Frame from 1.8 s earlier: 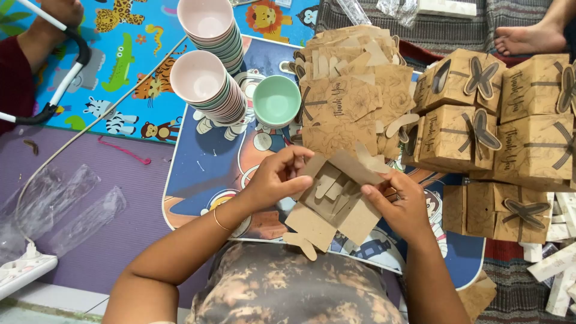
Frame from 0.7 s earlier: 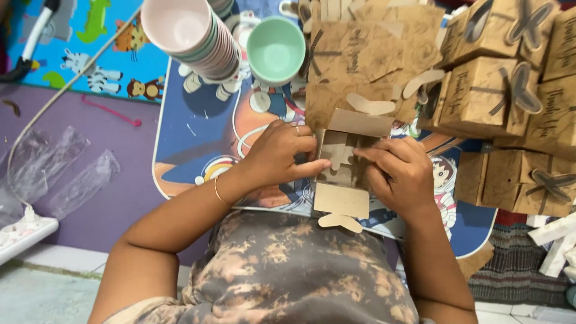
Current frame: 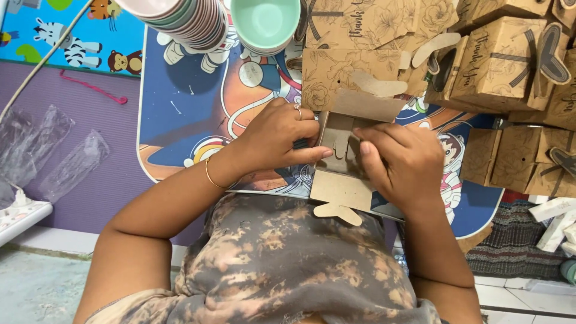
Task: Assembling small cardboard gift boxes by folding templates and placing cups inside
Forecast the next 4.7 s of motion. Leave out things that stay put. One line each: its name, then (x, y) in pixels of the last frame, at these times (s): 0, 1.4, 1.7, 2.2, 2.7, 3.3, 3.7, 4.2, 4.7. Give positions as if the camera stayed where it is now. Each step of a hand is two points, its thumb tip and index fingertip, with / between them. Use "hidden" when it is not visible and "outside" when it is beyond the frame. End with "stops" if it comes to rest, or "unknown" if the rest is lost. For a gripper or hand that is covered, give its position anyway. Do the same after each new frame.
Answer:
left hand: (327, 155)/(305, 146) (320, 121)/(322, 108) (320, 125)/(326, 105) (321, 125)/(324, 112) stops
right hand: (364, 144)/(355, 134) (401, 117)/(399, 110) (392, 118)/(392, 109) (384, 122)/(384, 107) (375, 126)/(375, 114) (387, 119)/(392, 106) (387, 119)/(391, 103) (390, 119)/(390, 106) (394, 118)/(394, 104)

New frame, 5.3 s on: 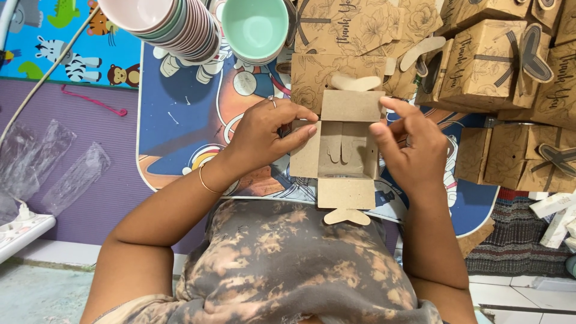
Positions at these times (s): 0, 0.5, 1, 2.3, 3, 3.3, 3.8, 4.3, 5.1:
mint green cup: (256, 25) (256, 25) (256, 25) (319, 95) (343, 129) (346, 132) (354, 136) (354, 138) (352, 148)
left hand: (313, 128)/(316, 118) (312, 129)/(313, 119) (266, 70)/(260, 36) (309, 124)/(314, 124) (321, 139)/(324, 147) (324, 141)/(330, 148) (324, 146)/(336, 148) (305, 106)/(307, 87) (310, 127)/(316, 96)
right hand: (377, 123)/(384, 103) (376, 126)/(383, 102) (373, 128)/(375, 112) (378, 125)/(379, 113) (378, 137)/(380, 119) (371, 136)/(374, 123) (373, 132)/(377, 134) (379, 132)/(382, 135) (377, 129)/(381, 128)

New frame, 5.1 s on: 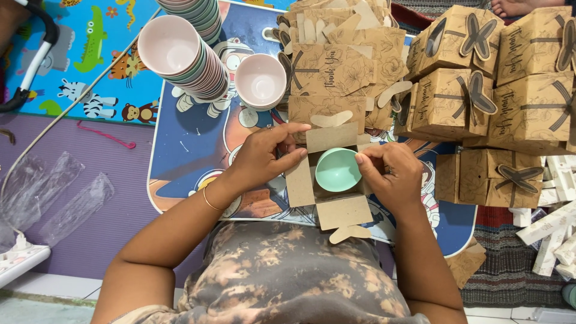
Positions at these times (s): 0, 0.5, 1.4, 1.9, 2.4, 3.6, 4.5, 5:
left hand: (303, 153)/(307, 127) (305, 159)/(311, 129) (306, 156)/(309, 132) (305, 154)/(308, 133) (306, 154)/(309, 132) (307, 167)/(308, 144) (311, 173)/(310, 154) (309, 167)/(310, 154)
right hand: (360, 155)/(363, 154) (359, 152)/(361, 151) (350, 160)/(353, 160) (350, 159)/(353, 158) (348, 160)/(352, 159) (363, 148)/(369, 144) (366, 147)/(369, 143) (372, 151)/(370, 145)

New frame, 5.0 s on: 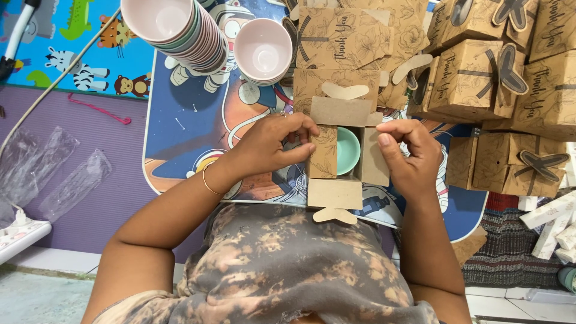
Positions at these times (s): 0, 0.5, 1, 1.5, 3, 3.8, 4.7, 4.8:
left hand: (314, 149)/(316, 135) (310, 155)/(323, 151) (320, 155)/(320, 146) (316, 149)/(315, 142) (317, 147)/(323, 142) stops
right hand: (383, 133)/(381, 126) (387, 131)/(380, 123) (390, 134)/(374, 128) (375, 145)/(362, 133) (346, 162)/(346, 142) (344, 162)/(343, 143) (348, 161)/(351, 139) (348, 159)/(349, 139)

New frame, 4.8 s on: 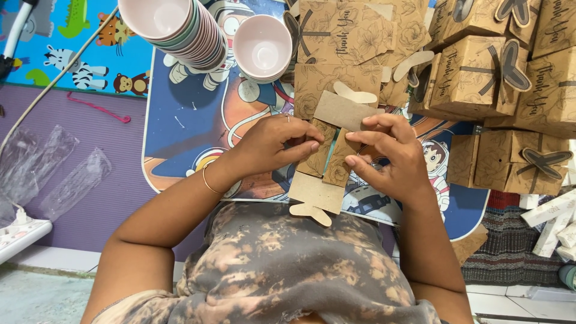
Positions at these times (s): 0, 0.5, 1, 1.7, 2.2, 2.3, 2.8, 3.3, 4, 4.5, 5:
brown cardboard gift box with bow tabs: (330, 154) (331, 154) (332, 154) (340, 158) (340, 156) (339, 154) (333, 147) (325, 144) (324, 144) stops
left hand: (318, 146)/(323, 140) (318, 146)/(323, 139) (311, 139)/(315, 132) (308, 191)/(334, 162) (326, 162)/(319, 154) (323, 158)/(318, 150) (320, 139)/(318, 133) (305, 117)/(301, 113) (305, 116)/(302, 113) (313, 129)/(308, 123) (318, 138)/(315, 131)
right hand: (348, 158)/(349, 137) (363, 140)/(363, 126) (373, 131)/(386, 105) (353, 142)/(398, 89) (370, 140)/(382, 111) (369, 141)/(370, 124) (366, 137)/(366, 121) (359, 146)/(352, 132) (367, 148)/(356, 132) (339, 165)/(341, 143) (333, 165)/(334, 153)

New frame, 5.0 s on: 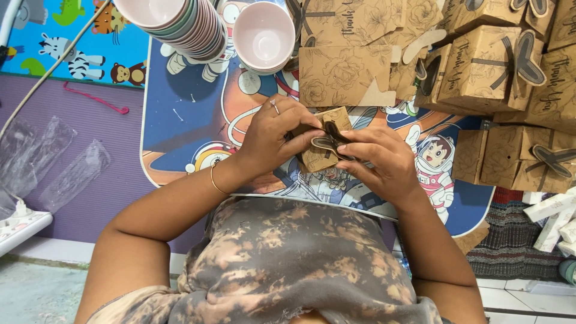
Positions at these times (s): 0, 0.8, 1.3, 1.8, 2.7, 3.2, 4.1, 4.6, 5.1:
brown cardboard gift box with bow tabs: (324, 140) (326, 143) (324, 143) (325, 144) (323, 144) (324, 145) (328, 158) (447, 146) outside
left hand: (321, 132)/(317, 125) (328, 150)/(338, 143) (331, 152)/(335, 148) (320, 144)/(325, 153) (315, 133)/(316, 127) (319, 144)/(316, 117) (322, 151)/(329, 126) (322, 141)/(330, 126) (323, 143)/(327, 131)
right hand: (336, 160)/(338, 148) (343, 147)/(345, 140) (343, 145)/(346, 143) (344, 141)/(348, 143) (348, 140)/(354, 136) (354, 137)/(356, 127) (320, 189)/(320, 142) (438, 178)/(459, 111) (547, 15)/outside

